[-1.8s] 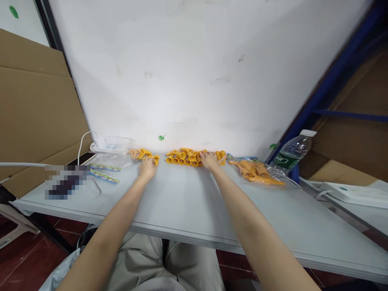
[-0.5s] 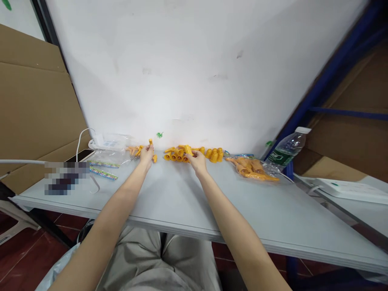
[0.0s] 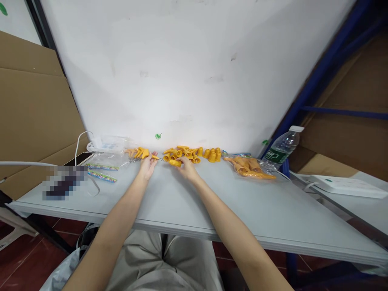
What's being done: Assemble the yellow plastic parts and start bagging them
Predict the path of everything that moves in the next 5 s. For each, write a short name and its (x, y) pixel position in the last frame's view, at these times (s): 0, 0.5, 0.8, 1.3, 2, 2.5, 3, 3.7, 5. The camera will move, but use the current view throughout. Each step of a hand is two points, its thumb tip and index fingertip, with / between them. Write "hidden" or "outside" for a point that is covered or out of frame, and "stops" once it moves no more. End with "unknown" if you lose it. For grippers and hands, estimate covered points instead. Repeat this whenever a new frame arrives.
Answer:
yellow T-handle corkscrew: (155, 157) (155, 157) (152, 155) (157, 158) (160, 162) stops
left hand: (152, 154)/(152, 152) (151, 154)/(152, 152) (156, 155)/(157, 151) (158, 154)/(160, 156) (161, 165)/(164, 159) (161, 164)/(164, 158) (161, 163)/(162, 159) (164, 163)/(162, 161) (165, 163)/(163, 160)
right hand: (176, 166)/(175, 162) (175, 167)/(174, 162) (174, 167)/(172, 162) (176, 166)/(175, 161) (176, 165)/(175, 156) (180, 155)/(183, 169) (180, 161)/(180, 157) (180, 159)/(180, 160) (183, 152)/(185, 163)

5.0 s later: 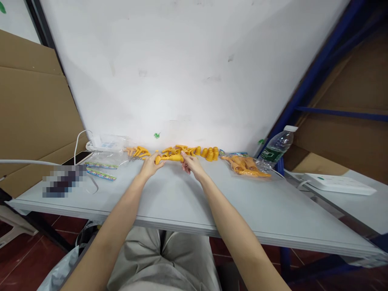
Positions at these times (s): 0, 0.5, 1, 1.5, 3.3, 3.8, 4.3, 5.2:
yellow T-handle corkscrew: (160, 159) (159, 159) (162, 159) (177, 149) hidden hidden hidden hidden
yellow plastic sleeve: (176, 158) (175, 158) (176, 158) (188, 151) hidden hidden hidden hidden
yellow T-handle corkscrew: hidden hidden hidden hidden hidden hidden (151, 158) (142, 149)
yellow plastic sleeve: hidden hidden hidden hidden (209, 157) (215, 154) (215, 157) (198, 145)
right hand: (181, 151)/(183, 161) (179, 157)/(180, 159) (179, 151)/(182, 160) (188, 147)/(189, 150) (205, 158)/(204, 150) (212, 155)/(212, 149) (214, 160)/(211, 154) (195, 147)/(200, 144)

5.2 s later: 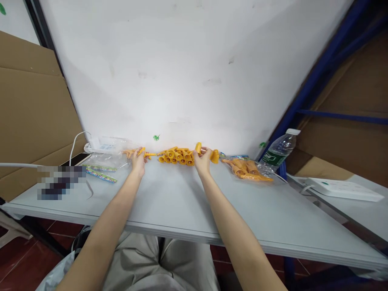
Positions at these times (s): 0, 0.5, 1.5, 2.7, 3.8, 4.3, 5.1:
yellow T-handle corkscrew: (141, 152) (143, 159) (153, 158) (158, 163) (158, 163) (157, 163) (161, 163)
yellow plastic sleeve: (198, 148) (172, 162) (170, 161) (172, 163) (172, 163) (173, 161) (176, 161)
left hand: (145, 149)/(142, 147) (144, 156)/(143, 152) (155, 158)/(154, 150) (157, 167)/(159, 163) (161, 167)/(160, 162) (161, 166)/(159, 162) (165, 168)/(162, 156)
right hand: (195, 151)/(200, 147) (172, 167)/(171, 159) (172, 165)/(171, 158) (177, 157)/(177, 167) (176, 160)/(179, 168) (175, 165)/(175, 158) (179, 156)/(179, 159)

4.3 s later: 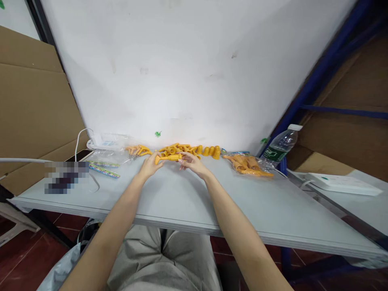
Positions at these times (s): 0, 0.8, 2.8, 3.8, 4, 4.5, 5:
yellow T-handle corkscrew: hidden hidden hidden hidden (139, 149) (143, 144) (133, 138)
empty clear bag with a colorful printed strip: (107, 167) (107, 167) (107, 167) (113, 175) (114, 177) (111, 179) (110, 177)
left hand: (163, 162)/(161, 158) (167, 164)/(164, 152) (87, 167)/(77, 162) unknown
right hand: (177, 160)/(177, 154) (181, 152)/(181, 155) (209, 153)/(210, 148) (211, 156)/(210, 150) (212, 156)/(212, 150) (226, 155)/(226, 152) (213, 159)/(213, 155)

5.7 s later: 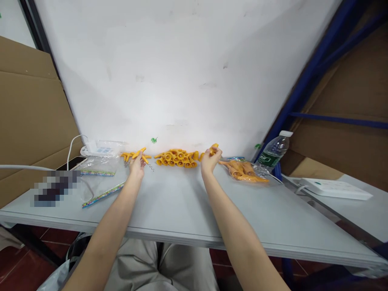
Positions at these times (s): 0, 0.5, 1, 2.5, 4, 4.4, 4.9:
yellow T-handle corkscrew: (140, 154) (144, 158) (143, 159) (158, 165) (158, 163) (158, 163) (173, 145)
yellow plastic sleeve: (213, 150) (173, 160) (172, 162) (175, 163) (172, 163) (173, 163) (186, 151)
left hand: (143, 150)/(141, 151) (147, 155)/(141, 156) (146, 156)/(140, 156) (158, 168)/(161, 161) (160, 164)/(160, 162) (160, 165)/(160, 162) (155, 160)/(151, 152)
right hand: (208, 149)/(212, 146) (174, 164)/(176, 158) (172, 166)/(172, 157) (178, 158)/(180, 169) (175, 162)/(174, 159) (176, 160)/(174, 161) (187, 148)/(187, 149)

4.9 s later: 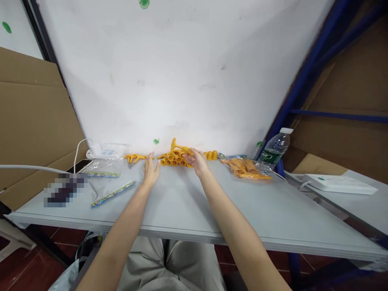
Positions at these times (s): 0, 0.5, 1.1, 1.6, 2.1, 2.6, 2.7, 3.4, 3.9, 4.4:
yellow plastic sleeve: (189, 151) (182, 153) (176, 152) hidden hidden hidden hidden hidden hidden hidden
yellow T-handle corkscrew: hidden hidden (148, 159) (148, 159) (148, 159) (148, 159) (148, 159) (149, 165) (151, 165) (155, 166)
left hand: (158, 161)/(154, 153) (141, 161)/(140, 156) (144, 164)/(141, 159) (143, 171)/(135, 164) (143, 168)/(142, 162) (139, 167)/(144, 164) (138, 168)/(144, 164) (141, 175)/(147, 174) (147, 168)/(154, 165) (152, 168)/(157, 168)
right hand: (189, 148)/(189, 149) (176, 157)/(172, 152) (187, 156)/(188, 147) (199, 167)/(197, 160) stops

